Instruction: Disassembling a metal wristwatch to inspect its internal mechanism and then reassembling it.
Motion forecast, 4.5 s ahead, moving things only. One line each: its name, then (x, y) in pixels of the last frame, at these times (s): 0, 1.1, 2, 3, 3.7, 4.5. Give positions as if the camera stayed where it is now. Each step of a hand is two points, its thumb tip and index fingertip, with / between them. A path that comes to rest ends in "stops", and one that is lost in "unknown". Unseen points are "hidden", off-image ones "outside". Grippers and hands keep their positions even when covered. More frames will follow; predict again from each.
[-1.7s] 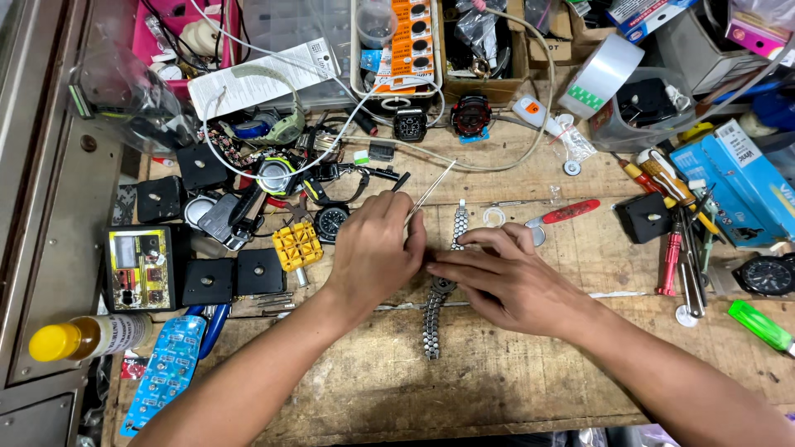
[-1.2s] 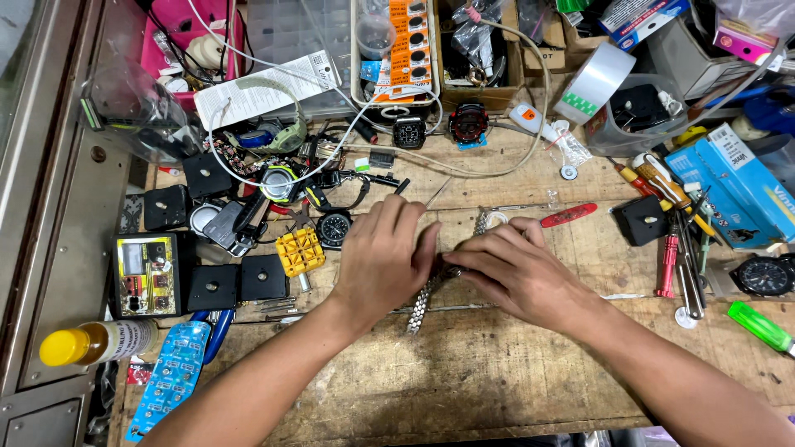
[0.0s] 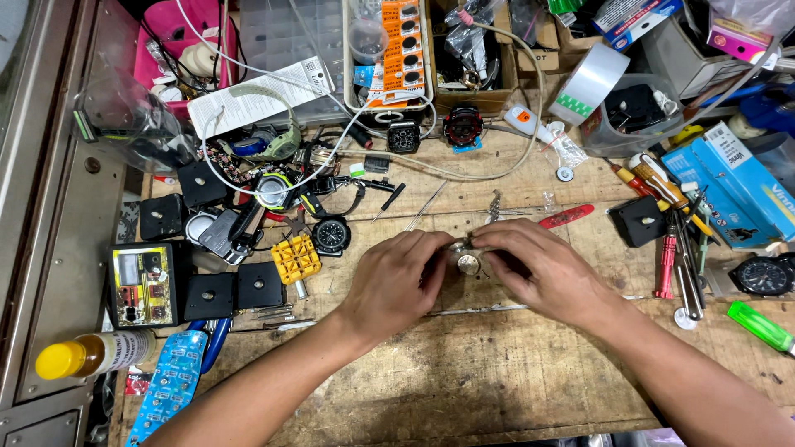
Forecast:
silver metal-bracelet wristwatch: (460, 250) (445, 211) stops
small round watch movement with dial: (468, 263) (477, 250) hidden (452, 243) (469, 254) (464, 255)
left hand: (444, 259)/(450, 248) (451, 263)/(454, 243) (467, 277)/(470, 247) (457, 254)/(457, 221) (465, 274)/(469, 242) (465, 272)/(466, 243)
right hand: (488, 264)/(473, 247) (474, 270)/(474, 238) (467, 274)/(466, 252) (482, 278)/(488, 269) (488, 258)/(489, 254) (482, 262)/(478, 254)

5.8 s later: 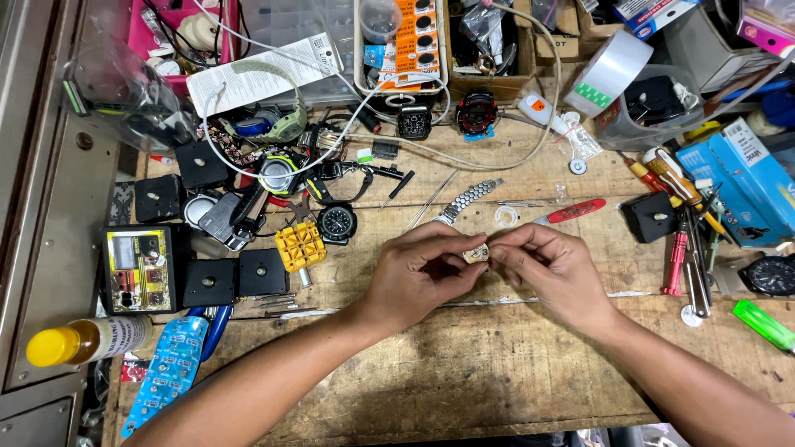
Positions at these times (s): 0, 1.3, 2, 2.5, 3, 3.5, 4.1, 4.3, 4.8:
left hand: (479, 267)/(484, 241) (478, 265)/(485, 232) (482, 276)/(485, 220) (478, 272)/(485, 231) stops

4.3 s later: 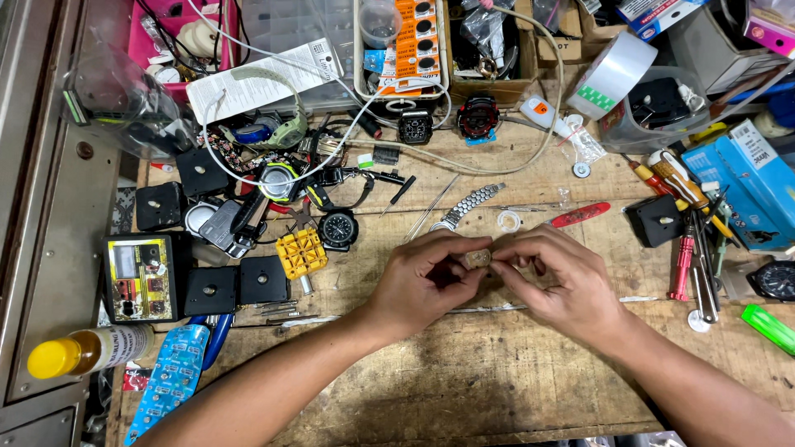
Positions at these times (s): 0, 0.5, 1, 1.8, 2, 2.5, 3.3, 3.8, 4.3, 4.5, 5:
right hand: (494, 263)/(493, 256) (497, 265)/(496, 258) (495, 267)/(494, 259) (497, 270)/(498, 264) (500, 269)/(498, 260) (500, 271)/(500, 263) (499, 271)/(499, 263) (496, 274)/(497, 258) (498, 273)/(502, 268) stops

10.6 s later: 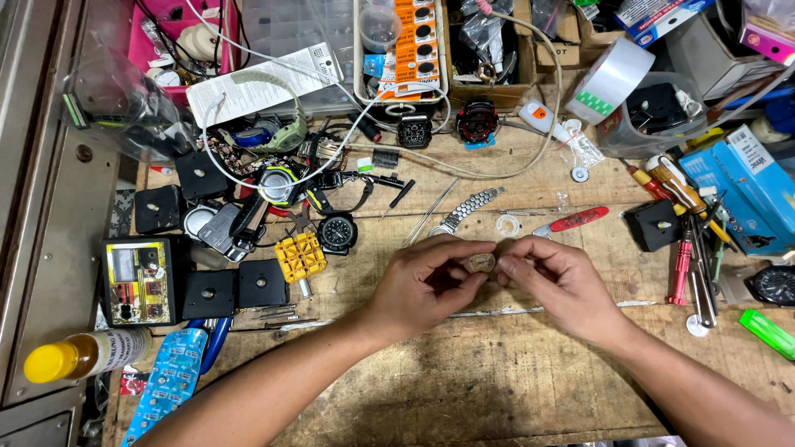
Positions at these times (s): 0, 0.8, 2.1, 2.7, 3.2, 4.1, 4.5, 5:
right hand: (507, 266)/(495, 269) (503, 276)/(501, 259) (504, 270)/(493, 266) (504, 270)/(492, 264) (503, 274)/(494, 262) (524, 107)/(518, 66) outside (536, 15)/outside

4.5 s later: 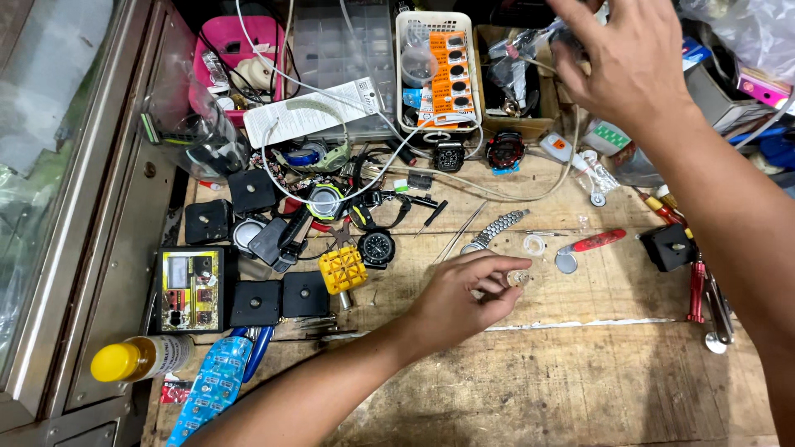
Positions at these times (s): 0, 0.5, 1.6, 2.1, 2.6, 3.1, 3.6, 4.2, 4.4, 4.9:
left hand: (519, 294)/(530, 267) (521, 290)/(532, 267) (521, 276)/(529, 247) stops
right hand: (556, 39)/outside (575, 62)/(591, 7) (532, 276)/(526, 261) (533, 269)/(528, 264) (529, 282)/(528, 268) stops

